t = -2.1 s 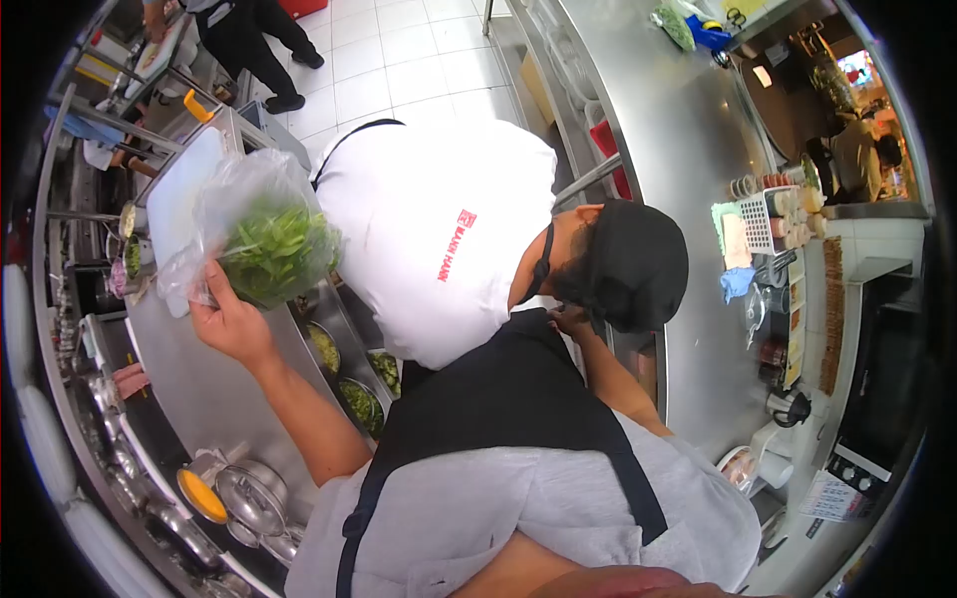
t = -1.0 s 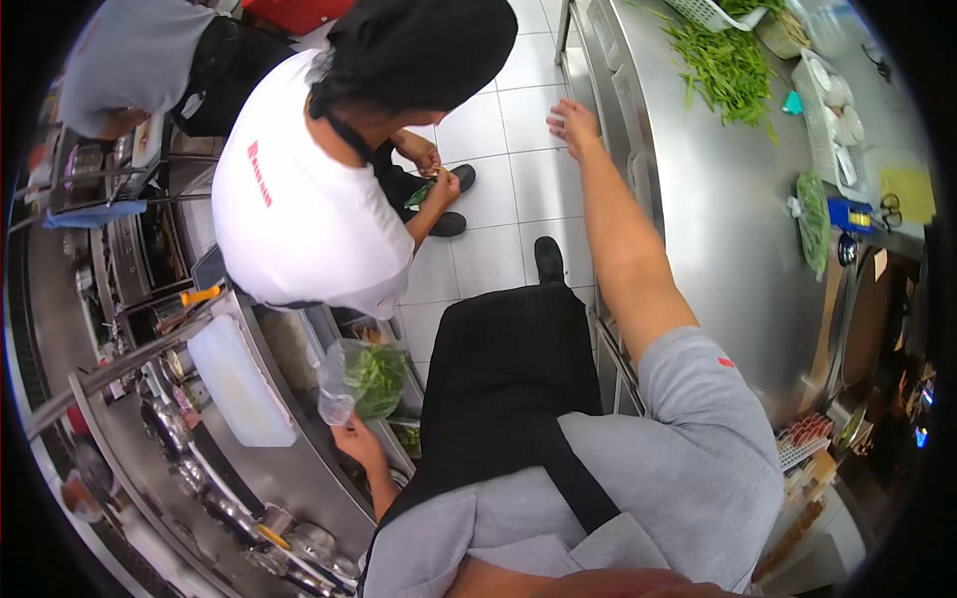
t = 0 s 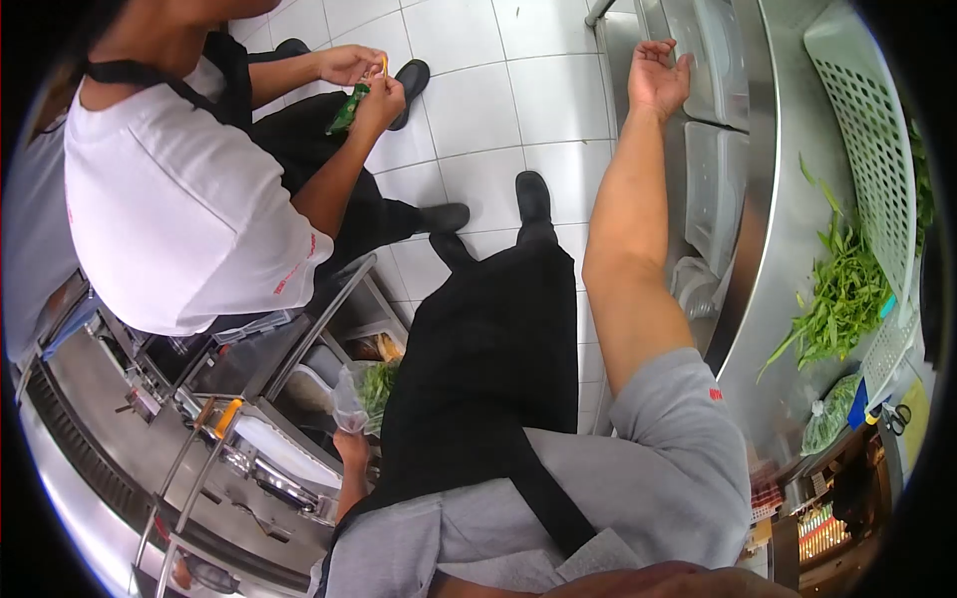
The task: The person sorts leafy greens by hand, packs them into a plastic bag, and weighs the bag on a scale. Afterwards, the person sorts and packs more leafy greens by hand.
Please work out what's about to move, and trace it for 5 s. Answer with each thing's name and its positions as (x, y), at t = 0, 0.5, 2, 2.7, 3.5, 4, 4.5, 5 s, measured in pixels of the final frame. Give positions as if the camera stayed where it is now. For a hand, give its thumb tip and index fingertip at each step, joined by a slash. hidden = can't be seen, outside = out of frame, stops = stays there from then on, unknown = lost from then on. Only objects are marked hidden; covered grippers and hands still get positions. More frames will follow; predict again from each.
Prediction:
clear plastic bag of greens: (369, 396) (346, 345) (355, 355) (365, 351) (439, 312) (592, 472) (815, 520) (804, 433)
clear plastic storage bin: (700, 63) (668, 62) (674, 48) (674, 44) hidden hidden hidden hidden
left hand: (358, 420)/(357, 419) (330, 381)/(330, 378) (335, 387)/(337, 387) (345, 380)/(345, 378) (393, 381)/(398, 368) outside outside (825, 521)/(832, 501)
right hand: (684, 58)/(679, 48) (578, 66)/(578, 55) (687, 79)/(695, 80) (599, 96)/(621, 72) (515, 348)/(512, 282) outside/(625, 597) outside (780, 510)/(785, 502)

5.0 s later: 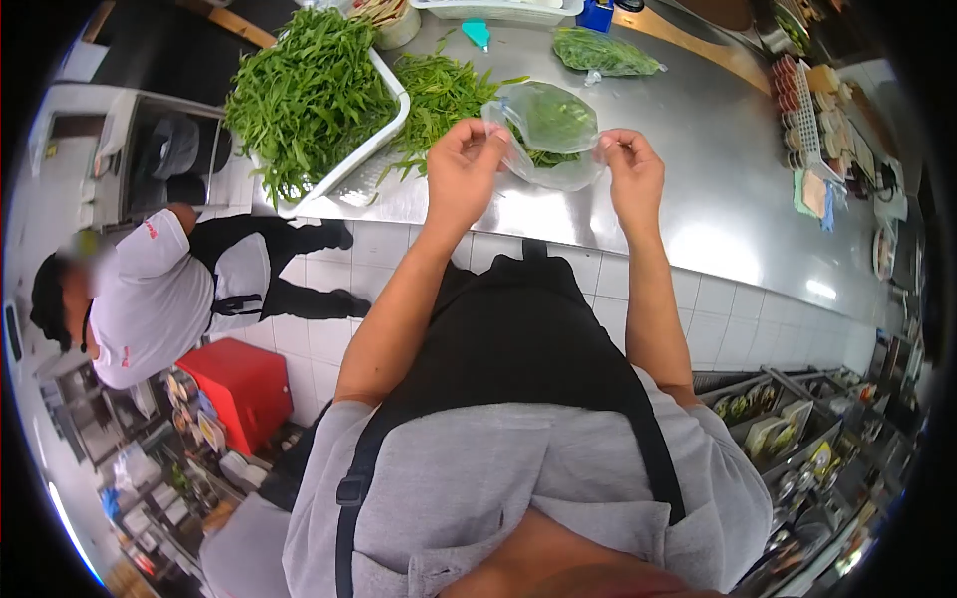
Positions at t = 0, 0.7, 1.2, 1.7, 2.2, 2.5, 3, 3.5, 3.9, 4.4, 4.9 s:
clear plastic bag of greens: (547, 132) (559, 98) (530, 72) (550, 68) stops
left hand: (506, 136)/(501, 133) (490, 9)/(495, 16) (466, 26)/(479, 14) (299, 66)/(304, 43) (257, 181)/(236, 179) (260, 180)/(242, 175) (274, 181)/(255, 178) (257, 197)/(237, 191) (260, 192)/(243, 189) (272, 182)/(258, 178) (258, 182)/(243, 177)
right hand: (602, 142)/(607, 131) (627, 89)/(629, 82) (565, 92)/(572, 51) (542, 100)/(543, 51) (329, 148)/(329, 137) (341, 156)/(364, 133) (353, 153)/(350, 142) (315, 188)/(329, 171) (314, 188)/(324, 174) (345, 147)/(342, 135) (393, 82)/(384, 72)

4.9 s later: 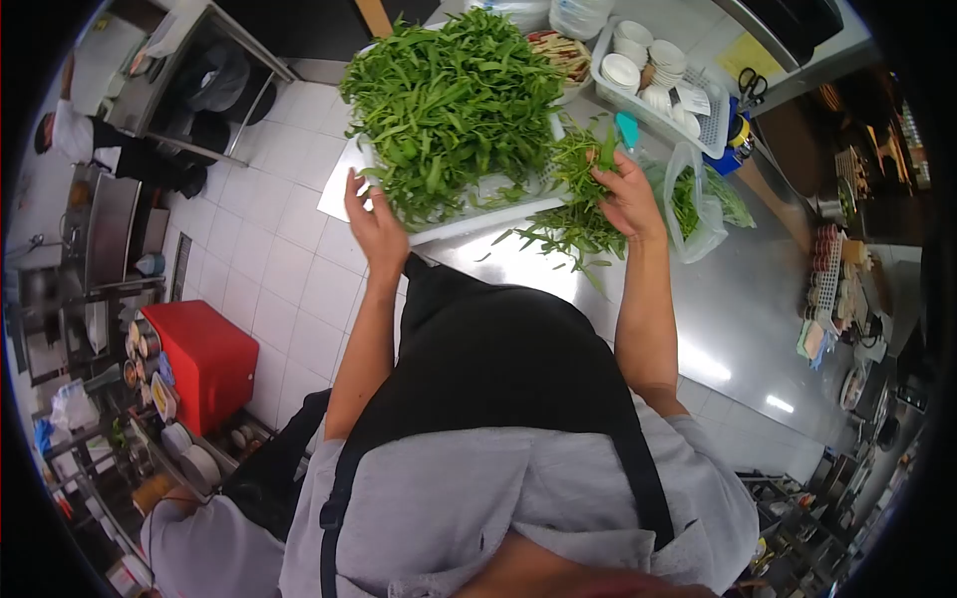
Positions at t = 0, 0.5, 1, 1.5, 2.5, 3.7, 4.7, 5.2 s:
clear plastic bag of greens: (689, 202) (689, 202) (689, 202) (689, 202) (689, 202) (681, 205) (689, 178) (710, 194)
handful of leafy greens: (585, 158) (629, 200) hidden hidden hidden hidden hidden hidden
small green sprig: hidden hidden hidden (611, 184) (617, 178) (706, 227) (691, 205) (757, 200)
left hand: (377, 189)/(354, 171) (607, 189)/(599, 183) (586, 169)/(582, 163) (597, 183)/(600, 174) (607, 186)/(602, 189) (697, 170)/(693, 145) (679, 167)/(692, 154) (697, 163)/(724, 144)
right hand: (595, 170)/(586, 151) (635, 202)/(627, 180) (654, 211)/(652, 169) (636, 201)/(636, 187) (619, 189)/(622, 191) (705, 226)/(692, 216) (675, 196)/(660, 199) (761, 205)/(747, 197)

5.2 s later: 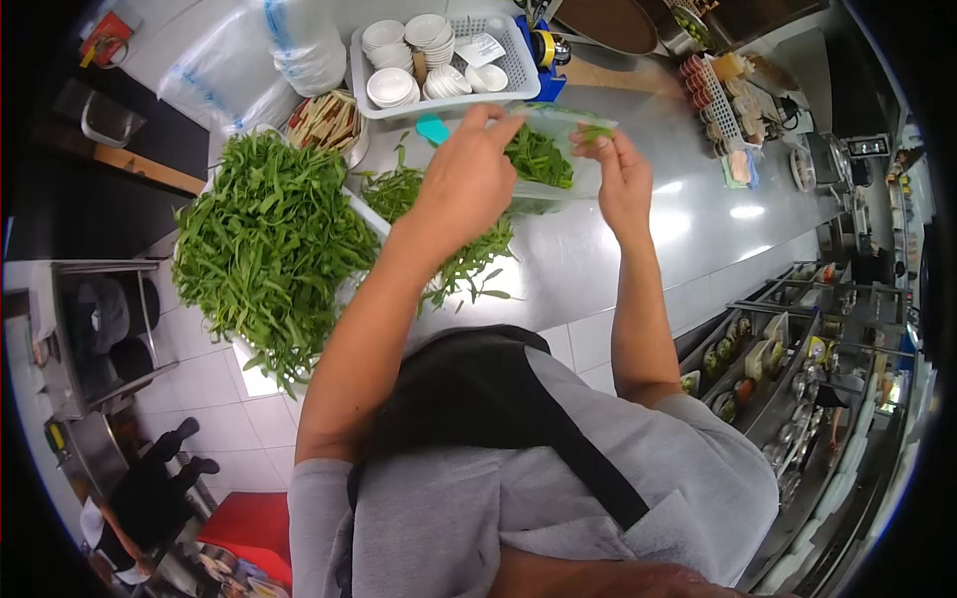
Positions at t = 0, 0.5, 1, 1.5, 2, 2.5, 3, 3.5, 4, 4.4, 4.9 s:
clear plastic bag of greens: (541, 155) (530, 167) (526, 175) stops
left hand: (499, 159)/(517, 114) (518, 188)/(531, 127) (265, 386)/(284, 378) (276, 386)/(298, 378) (308, 353)/(320, 362) (314, 350)/(321, 358) (344, 296)/(337, 284) (332, 311)/(323, 302) (327, 330)/(312, 316) (336, 317)/(328, 309) (352, 316)/(318, 296)
right hand: (599, 138)/(579, 137) (571, 173)/(568, 149) (422, 314)/(407, 303) (352, 324)/(347, 318) (355, 240)/(352, 221) (343, 237)/(343, 228) (344, 251)/(334, 226) (354, 298)/(357, 292) (359, 283)/(360, 281) (359, 292)/(348, 281) (357, 301)/(353, 286)

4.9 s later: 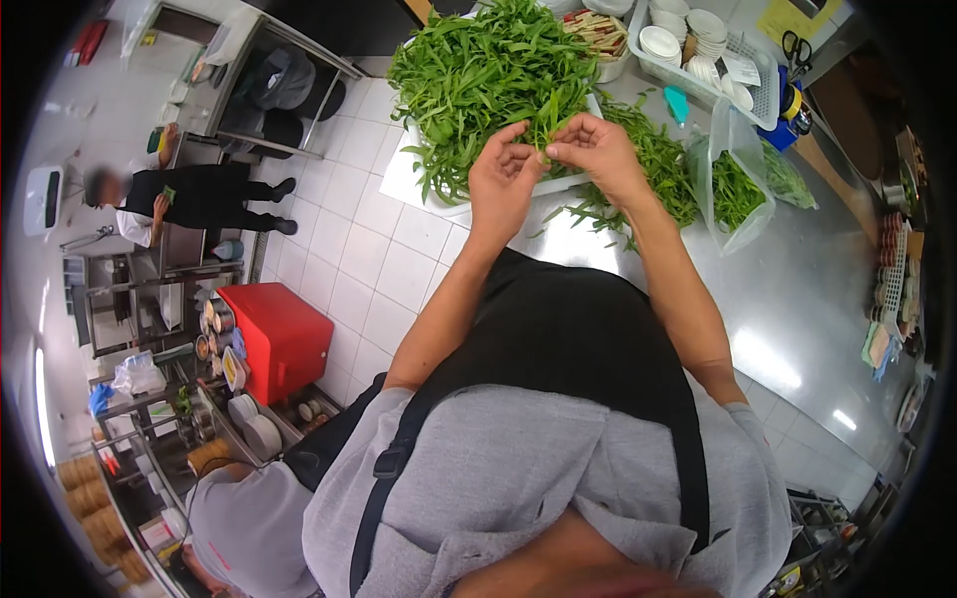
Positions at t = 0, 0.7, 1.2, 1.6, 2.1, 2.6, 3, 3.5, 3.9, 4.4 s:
leafy green sprig: (544, 132) (533, 134) (531, 134) (530, 144) (545, 137) (579, 137) (735, 172) (733, 160) (732, 152) hidden
left hand: (538, 158)/(522, 126) (533, 155)/(515, 130) (539, 158)/(516, 136) (544, 169)/(532, 156) (547, 150)/(536, 151) (502, 158)/(498, 153) (487, 156)/(476, 148) unknown
right hand: (552, 148)/(556, 138) (547, 154)/(549, 149) (541, 155)/(539, 150) (543, 159)/(547, 148) (560, 147)/(566, 136) (603, 152)/(597, 145) (730, 208)/(735, 196) unknown

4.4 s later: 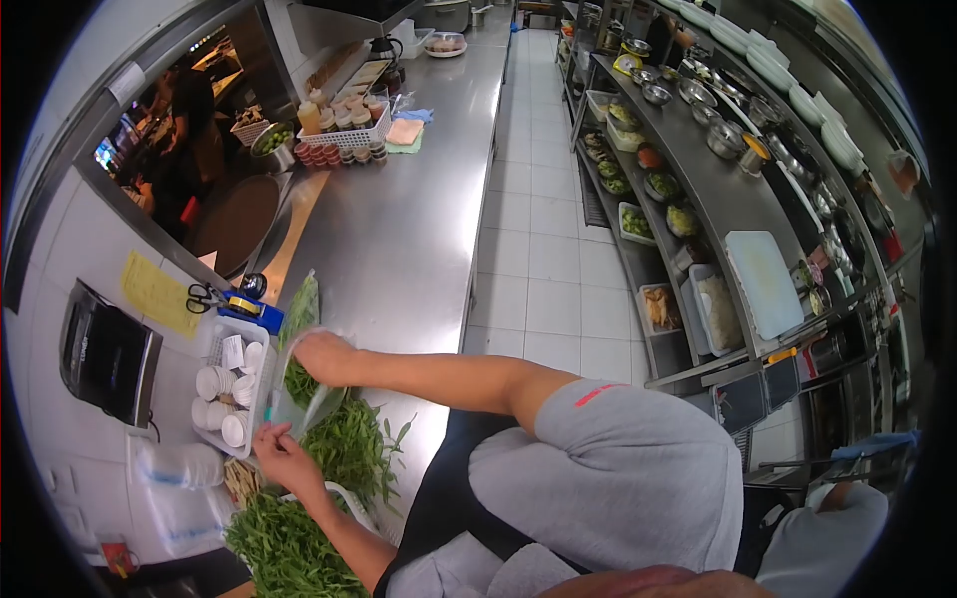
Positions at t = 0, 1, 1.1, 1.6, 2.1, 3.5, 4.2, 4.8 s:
long leafy green stem: hidden hidden hidden hidden hidden (256, 501) (281, 512) (278, 502)
left hand: (279, 436)/(268, 423) (290, 419)/(255, 396) (291, 418)/(256, 395) (295, 478)/(272, 467) (355, 573)/(367, 572) (346, 563)/(351, 565) (301, 512)/(298, 511) (295, 532)/(292, 530)
right hand: (311, 370)/(307, 363) (300, 373)/(299, 370) (299, 388)/(296, 385) (340, 424)/(333, 421) (408, 491)/(393, 491) (267, 505)/(270, 499) (288, 511)/(286, 507) (289, 504)/(286, 502)

